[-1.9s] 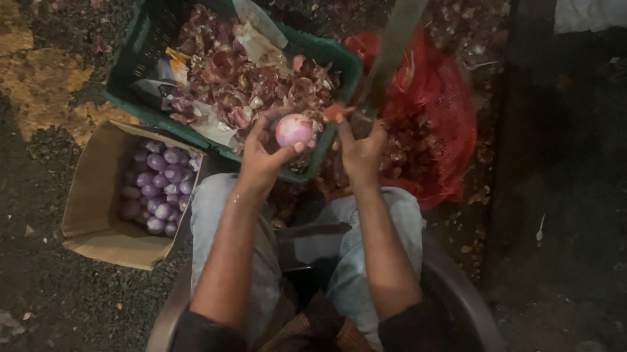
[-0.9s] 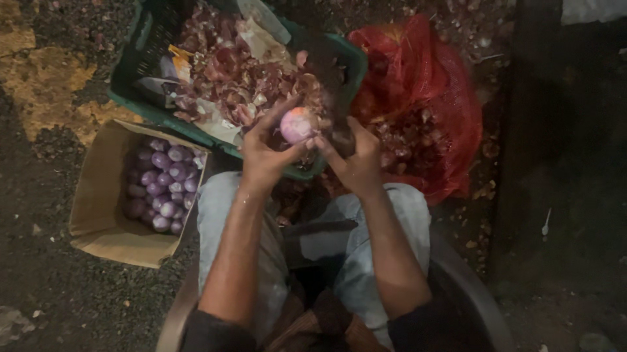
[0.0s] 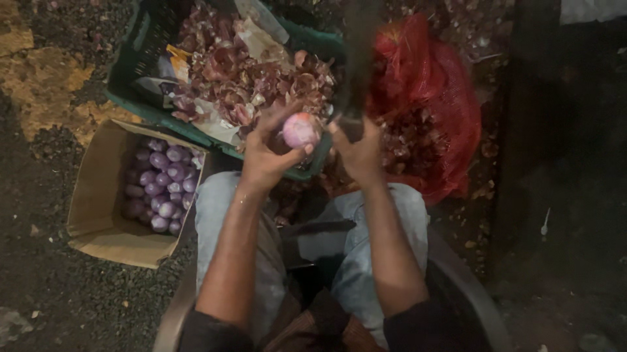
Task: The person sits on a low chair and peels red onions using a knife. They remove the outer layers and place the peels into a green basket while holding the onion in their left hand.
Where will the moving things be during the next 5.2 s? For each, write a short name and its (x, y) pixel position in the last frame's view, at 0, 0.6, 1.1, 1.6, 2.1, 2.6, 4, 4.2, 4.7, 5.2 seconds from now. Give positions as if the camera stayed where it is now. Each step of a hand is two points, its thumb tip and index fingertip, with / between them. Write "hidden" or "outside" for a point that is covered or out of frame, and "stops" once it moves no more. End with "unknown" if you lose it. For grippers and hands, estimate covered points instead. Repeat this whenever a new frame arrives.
long-bladed knife: (359, 61) (384, 54) (288, 97) (335, 61) (348, 68) (291, 69) (371, 61) (370, 57) (369, 55) (309, 56)
pale purple onion: (301, 131) (302, 130) (291, 124) (297, 128) (301, 135) (275, 110) (301, 129) (300, 127) (299, 127) (156, 174)
left hand: (311, 150)/(298, 104) (304, 145)/(299, 107) (298, 138)/(285, 100) (307, 144)/(298, 108) (306, 150)/(300, 111) (276, 123)/(260, 88) (304, 140)/(293, 110) (305, 139)/(294, 109) (303, 135)/(291, 107) (150, 185)/(163, 162)
right hand: (330, 126)/(334, 122) (345, 117)/(350, 114) (320, 136)/(323, 124) (318, 138)/(324, 128) (330, 125)/(337, 123) (310, 143)/(313, 135) (324, 134)/(324, 129) (325, 132)/(324, 127) (329, 126)/(330, 125) (305, 122)/(306, 120)

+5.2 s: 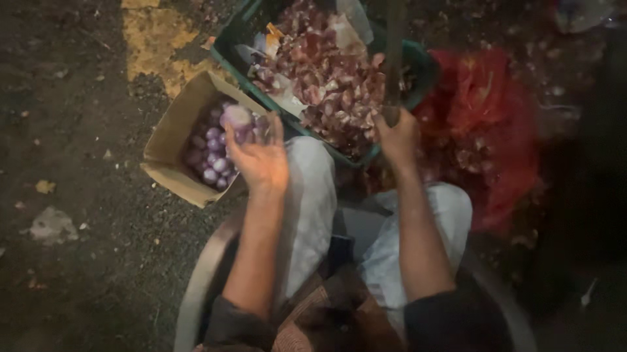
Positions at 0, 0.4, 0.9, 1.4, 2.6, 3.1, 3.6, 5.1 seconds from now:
long-bladed knife: (394, 54) (484, 96) (495, 130) (504, 154) (498, 106) (361, 119) (359, 124) (442, 61)
onion with orange-red skin: hidden hidden hidden hidden (461, 152) (336, 131) (339, 143) (342, 115)
left hand: (230, 127)/(244, 113) (383, 132)/(388, 123) (414, 155)/(413, 150) (425, 160)/(427, 153) (456, 174)/(460, 134) (310, 103)/(351, 101) (325, 105)/(364, 119) (319, 98)/(342, 89)
right hand: (372, 112)/(373, 111) (474, 123)/(487, 117) (441, 180)/(450, 171) (475, 187)/(492, 177) (471, 160)/(447, 159) (380, 194)/(364, 188) (362, 188)/(350, 184) (410, 124)/(409, 126)

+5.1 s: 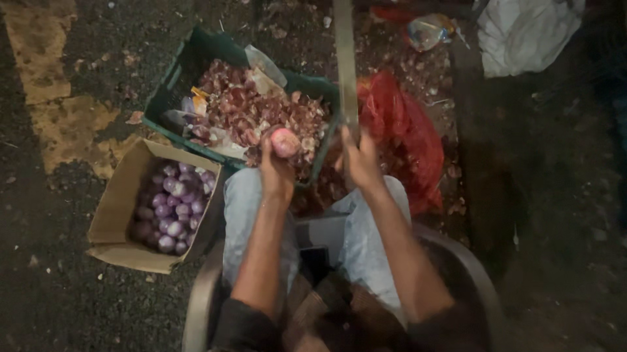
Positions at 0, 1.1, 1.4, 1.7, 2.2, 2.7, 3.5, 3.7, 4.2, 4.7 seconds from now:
long-bladed knife: (347, 83) (302, 139) (354, 73) (374, 72) (343, 133) (343, 103) (291, 137) (297, 125) (311, 113) (383, 108)
onion with orange-red skin: (284, 143) (285, 157) (311, 143) (297, 135) (286, 139) (316, 154) (293, 137) (294, 133) (305, 138) (313, 152)
left hand: (260, 134)/(277, 122) (291, 141)/(300, 126) (311, 139)/(312, 122) (291, 131)/(286, 118) (267, 130)/(284, 123) (326, 163)/(311, 139) (303, 151)/(288, 122) (304, 146)/(291, 122) (310, 152)/(301, 123) (306, 163)/(311, 137)
right hand: (340, 134)/(340, 138) (303, 185)/(299, 181) (315, 154)/(333, 134) (325, 128)/(337, 116) (333, 170)/(332, 165) (330, 165)/(333, 152) (317, 167)/(320, 151) (320, 158)/(325, 147) (326, 154)/(332, 142) (342, 150)/(343, 152)

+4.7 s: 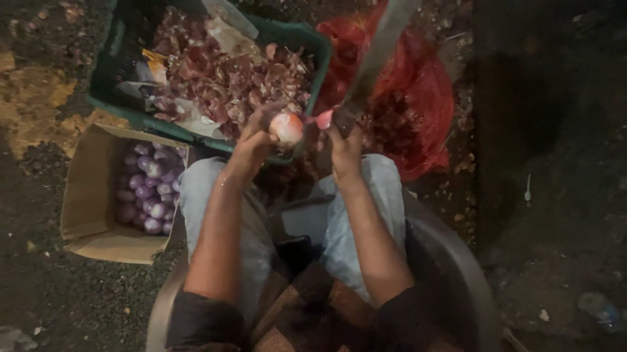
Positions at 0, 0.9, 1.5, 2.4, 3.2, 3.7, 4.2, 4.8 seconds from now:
long-bladed knife: (372, 64) (328, 60) (295, 63) (268, 87) (257, 89) (259, 89) (290, 62) (294, 69)
onion with orange-red skin: (286, 128) (273, 118) (278, 110) (271, 114) (258, 110) (267, 114) (273, 120) (283, 124)
left hand: (278, 143)/(284, 108) (285, 130)/(275, 99) (283, 127)/(267, 93) (281, 131)/(272, 96) (250, 118)/(257, 103) (267, 119)/(266, 102) (279, 122)/(270, 112) (292, 131)/(280, 114)
right hand: (323, 120)/(325, 122) (315, 118)/(320, 114) (304, 133)/(306, 120) (289, 146)/(291, 129) (290, 140)/(295, 124) (292, 143)/(297, 127) (292, 129)/(295, 113) (303, 120)/(312, 118)

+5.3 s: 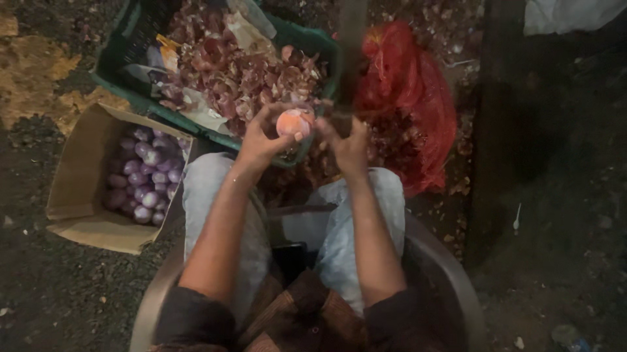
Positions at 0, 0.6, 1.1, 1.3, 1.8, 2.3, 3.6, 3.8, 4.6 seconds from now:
long-bladed knife: (349, 59) (337, 62) (271, 83) (267, 87) (291, 74) (349, 60) (320, 73) (309, 75) (357, 68)
onion with orange-red skin: (294, 124) (294, 130) (276, 112) (274, 112) (285, 116) (294, 128) (282, 122) (284, 126) (295, 125)
left hand: (299, 138)/(292, 109) (289, 142)/(302, 115) (282, 125)/(275, 98) (280, 124)/(272, 97) (287, 127)/(282, 99) (295, 139)/(295, 108) (290, 126)/(277, 115) (296, 130)/(275, 119) (301, 138)/(296, 108)
right hand: (322, 120)/(324, 109) (322, 122)/(323, 118) (305, 140)/(311, 133) (301, 136)/(309, 130) (309, 124)/(315, 119) (321, 121)/(322, 119) (295, 139)/(306, 116) (299, 142)/(308, 124) (330, 114)/(342, 108)

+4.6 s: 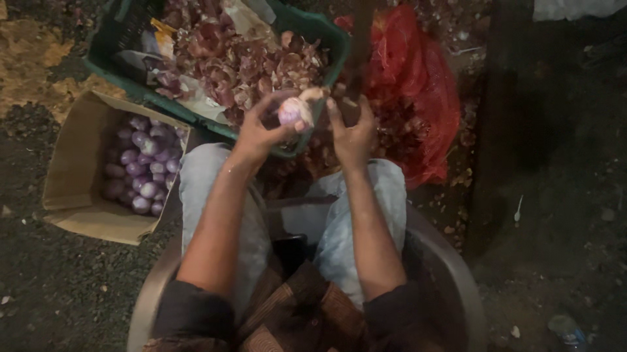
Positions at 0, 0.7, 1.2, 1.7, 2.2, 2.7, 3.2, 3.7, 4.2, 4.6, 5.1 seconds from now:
long-bladed knife: (359, 54) (279, 87) (359, 52) (280, 95) (280, 87) (309, 59) (355, 50) (336, 53) (337, 51) (369, 56) (300, 55)
onion with orange-red skin: (294, 113) (280, 103) (299, 119) (280, 102) (282, 106) (292, 115) (291, 111) (302, 128) (306, 132) (281, 107) (276, 108)
left hand: (300, 127)/(295, 96) (290, 118)/(279, 86) (299, 136)/(297, 98) (289, 117)/(279, 81) (291, 120)/(281, 81) (294, 130)/(291, 87) (302, 131)/(291, 92) (293, 141)/(309, 119) (294, 142)/(311, 121) (294, 125)/(275, 87) (272, 111)/(275, 92)
right hand: (331, 103)/(343, 96) (303, 122)/(313, 110) (333, 104)/(335, 101) (310, 133)/(316, 117) (306, 126)/(314, 111) (310, 121)/(315, 112) (321, 111)/(323, 107) (319, 118)/(314, 117) (317, 125)/(318, 119) (335, 122)/(334, 111) (310, 118)/(310, 116)

